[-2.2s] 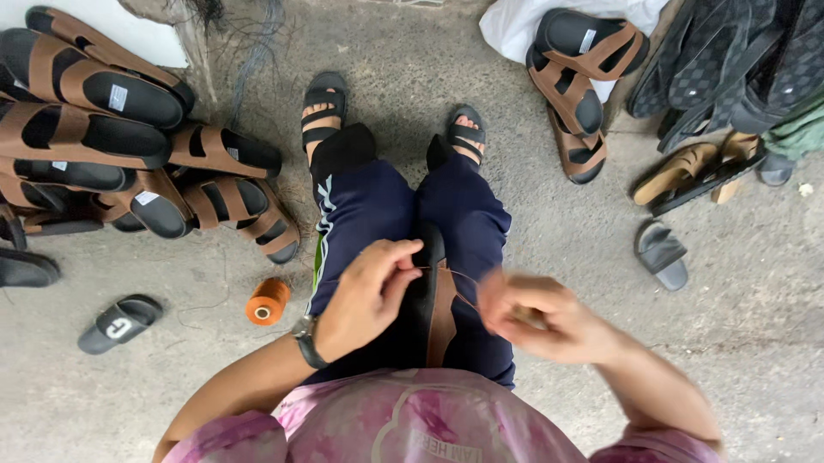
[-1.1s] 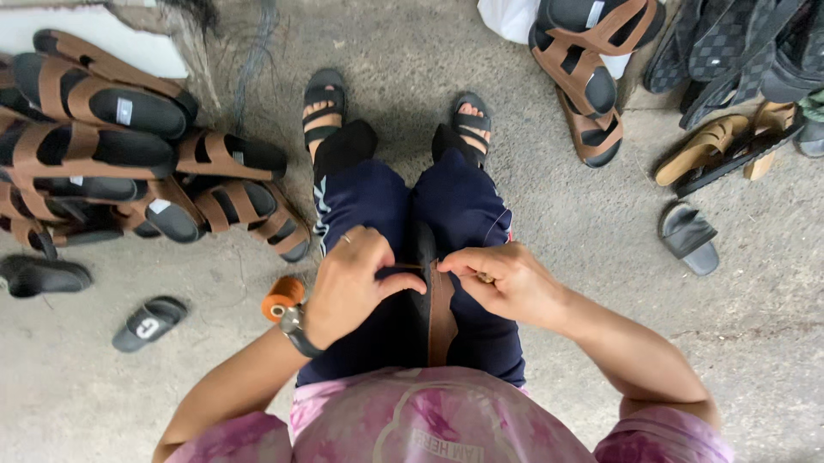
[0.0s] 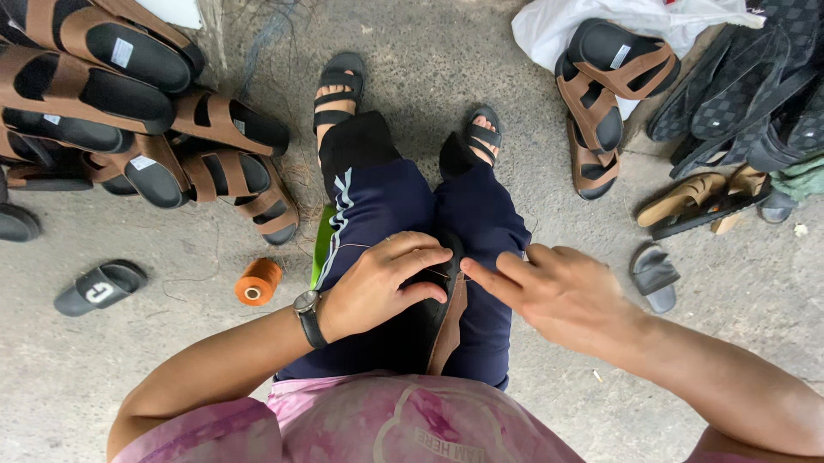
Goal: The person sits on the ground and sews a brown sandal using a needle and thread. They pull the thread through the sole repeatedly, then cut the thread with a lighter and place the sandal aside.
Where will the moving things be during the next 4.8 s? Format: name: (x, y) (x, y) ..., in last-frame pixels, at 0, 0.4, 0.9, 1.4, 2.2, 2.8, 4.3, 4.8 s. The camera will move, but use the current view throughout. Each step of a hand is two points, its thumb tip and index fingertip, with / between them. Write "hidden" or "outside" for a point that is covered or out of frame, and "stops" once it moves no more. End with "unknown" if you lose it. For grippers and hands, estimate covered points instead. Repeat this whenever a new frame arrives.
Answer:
brown sandal with black sole: (444, 306) (437, 307) (430, 307) (444, 306) (495, 340) (451, 329) (466, 297) (469, 300)
wooden-handled sewing awl: (496, 273) (477, 272) (473, 280) (572, 286) (520, 308) hidden (512, 267) (510, 273)
orange thread: (435, 271) (345, 249) (348, 262) (352, 276) (508, 299) (653, 319) (406, 243) (462, 259)
left hand: (449, 294)/(447, 258) (447, 298)/(444, 262) (425, 311)/(435, 305) (465, 292)/(491, 275) (477, 304)/(485, 290) (451, 312)/(435, 244) (368, 201)/(362, 182) (466, 284)/(471, 239)
right hand: (520, 275)/(469, 263) (481, 280)/(459, 270) (471, 283)/(455, 264) (595, 274)/(518, 273) (515, 327)/(498, 303) (765, 275)/(766, 224) (518, 274)/(486, 260) (520, 278)/(485, 259)

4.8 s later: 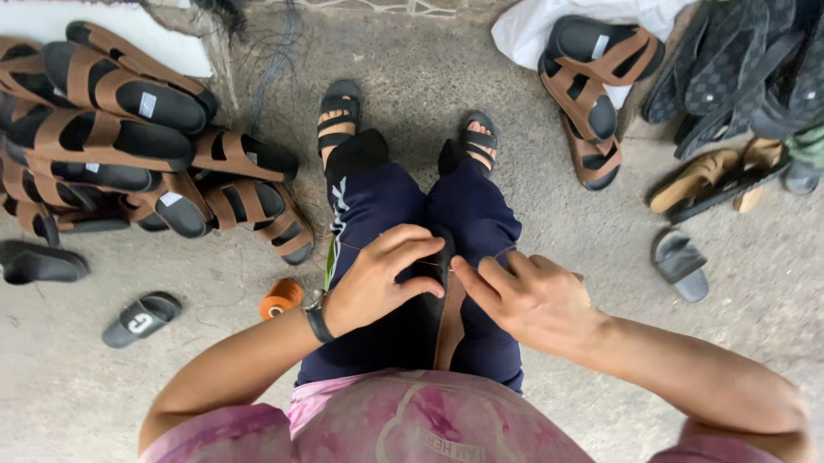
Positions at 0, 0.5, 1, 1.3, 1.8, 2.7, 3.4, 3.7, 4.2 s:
brown sandal with black sole: (444, 302) (426, 299) (434, 298) (428, 300) (445, 309) (448, 307) (451, 319) stops
wooden-handled sewing awl: (483, 273) (468, 273) (475, 271) (570, 251) (479, 275) (568, 341) hidden hidden hidden
red thread snips: (535, 254) (535, 254) (535, 254) (535, 254) (535, 254) (535, 254) (507, 243) (512, 237) (490, 291)
orange thread: (431, 264) (408, 278) (417, 284) (461, 268) (434, 283) (508, 309) (509, 259) (536, 279) (504, 255)
left hand: (444, 288)/(442, 244) (422, 291)/(407, 284) (426, 295)/(417, 270) (445, 297)/(440, 274) (434, 299)/(424, 290) (426, 290)/(429, 274) (481, 287)/(480, 256) (480, 259)/(477, 269) (471, 287)/(470, 289)
right hand: (493, 277)/(457, 262) (467, 277)/(456, 265) (463, 272)/(451, 267) (563, 265)/(511, 254) (477, 275)/(471, 265) (558, 343)/(540, 329) (503, 248)/(519, 244) (507, 238)/(507, 238) (474, 299)/(483, 270)

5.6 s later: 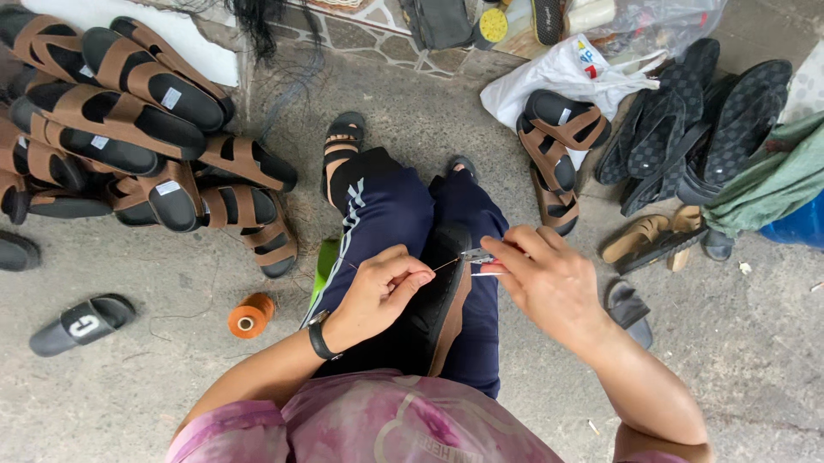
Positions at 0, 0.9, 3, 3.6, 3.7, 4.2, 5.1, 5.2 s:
brown sandal with black sole: (445, 302) (439, 289) hidden hidden (354, 140) (426, 163) (397, 260) (400, 259)
brown sandal with black sole: hidden hidden hidden outside outside (330, 11) (471, 310) (465, 322)
wooden-handled sewing awl: hidden hidden outside outside outside (509, 127) (550, 379) (546, 388)
left hand: (427, 272)/(434, 278) (424, 231)/(436, 203) unknown
right hand: (491, 263)/(488, 247) (495, 258)/(496, 262) outside outside outside (477, 96)/(517, 77) (536, 351)/(570, 355) (529, 362)/(564, 362)

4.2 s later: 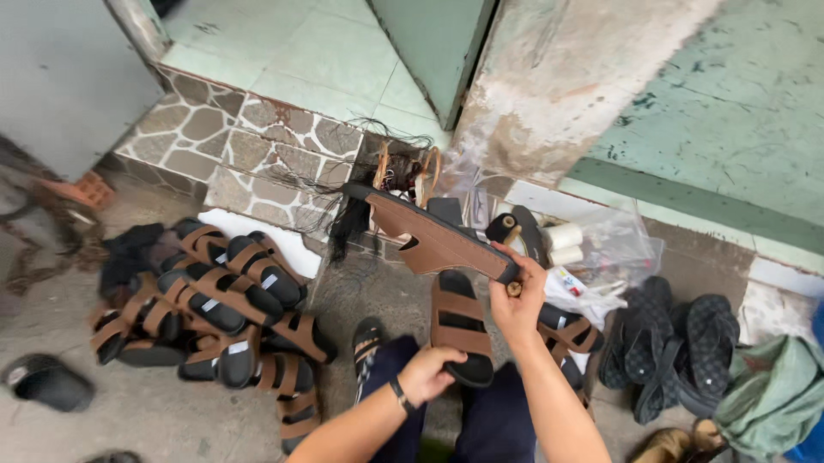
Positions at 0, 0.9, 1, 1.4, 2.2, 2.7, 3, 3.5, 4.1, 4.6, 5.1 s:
brown sandal with black sole: (461, 328) (441, 401) (442, 404) (435, 410) (433, 415) (437, 421) (431, 412) (439, 425) (442, 433) outside outside
brown sandal with black sole: (431, 235) (476, 362) (470, 372) (449, 372) (447, 388) (472, 385) (483, 368) (477, 371) (484, 372) (370, 373) (230, 246)
wooden-handled sewing awl: (514, 287) outside outside outside outside outside outside outside outside (407, 454) (337, 348)
left hand: (466, 357)/(468, 341) outside/(437, 409) outside/(435, 415) outside/(426, 428) outside/(424, 428) outside/(430, 431) outside/(420, 434) outside/(434, 450) outside/(438, 456) outside outside/(439, 450)
right hand: (496, 272)/(514, 264) outside outside outside outside outside outside outside outside (359, 412)/(367, 389) (297, 334)/(314, 311)

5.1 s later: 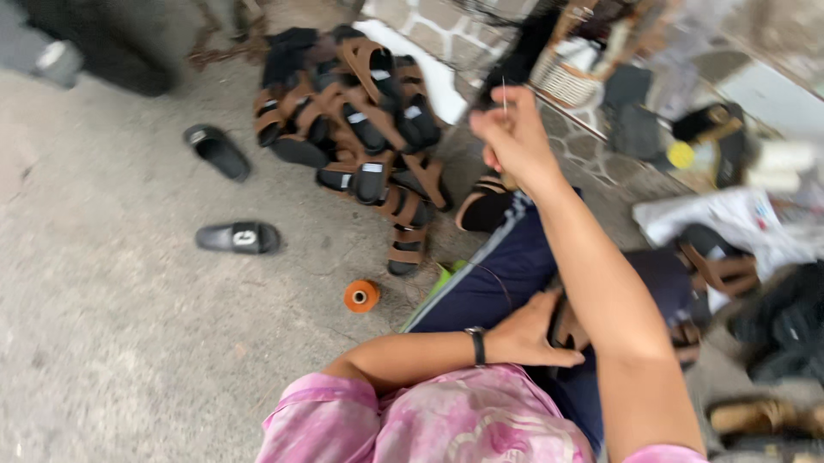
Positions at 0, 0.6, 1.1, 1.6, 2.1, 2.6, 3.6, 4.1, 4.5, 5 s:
brown sandal with black sole: (569, 324) (599, 296) (591, 283) (523, 195) (359, 82) (358, 71) stops
brown sandal with black sole: (718, 261) (718, 261) (718, 261) (718, 261) (718, 261) (727, 262) (602, 304) (594, 294) (597, 287) (605, 280)
wooden-handled sewing awl: (509, 148) (602, 386) (623, 369) (689, 397) (647, 382) (700, 287) (617, 331) (603, 332) (597, 374) (609, 362)
left hand: (578, 361)/(569, 287) (569, 367)/(587, 296) (567, 347)/(573, 281) (479, 221)/(488, 215) (367, 110)/(375, 112) (436, 158)/(428, 151) (567, 367)/(580, 303) (564, 359)/(577, 306) (561, 347)/(589, 296) (573, 353)/(596, 282)
right hand: (475, 115)/(494, 100) (605, 394)/(597, 367) (624, 370)/(617, 345) (700, 378)/(695, 360) (669, 364)/(664, 370) (707, 286)/(724, 261) (629, 307)/(617, 321) (597, 325)/(617, 299) (594, 382)/(597, 354) (609, 365)/(600, 338)

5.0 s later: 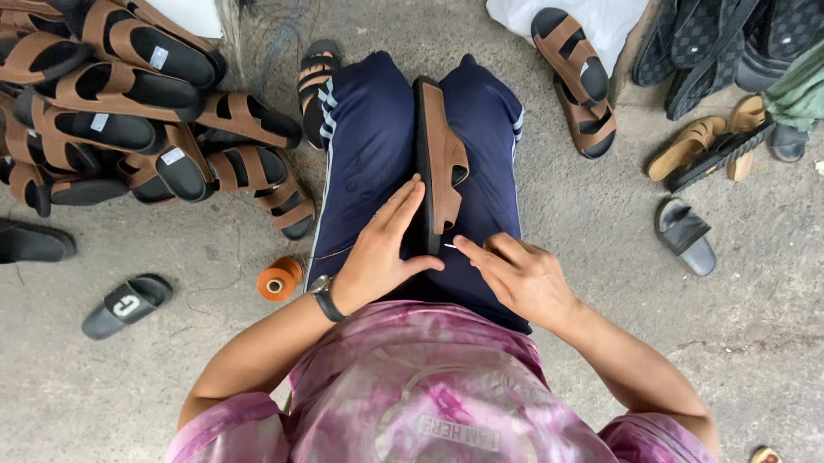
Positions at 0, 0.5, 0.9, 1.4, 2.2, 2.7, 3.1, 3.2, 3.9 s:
wooden-handled sewing awl: (484, 252) (485, 245) (478, 236) (461, 247) (486, 246) (486, 246) (453, 248) (453, 245) hidden
orange thread: (330, 253) (330, 253) (330, 253) (349, 272) (367, 260) (356, 253) (394, 236) (400, 233) (477, 230)
left hand: (445, 266)/(423, 181) (441, 255)/(430, 189) (449, 253)/(437, 184) (430, 301)/(421, 316) (439, 321)/(426, 311) (438, 309)/(429, 303) (403, 287)/(418, 285) (381, 251)/(390, 247) (408, 255)/(412, 230)
right hand: (480, 261)/(458, 240) (488, 247)/(451, 228) (467, 245)/(451, 222) (458, 284)/(432, 255) (466, 292)/(461, 292) (464, 292)/(455, 286) (438, 257)/(432, 249) (437, 255)/(440, 239) (808, 206)/(817, 193)

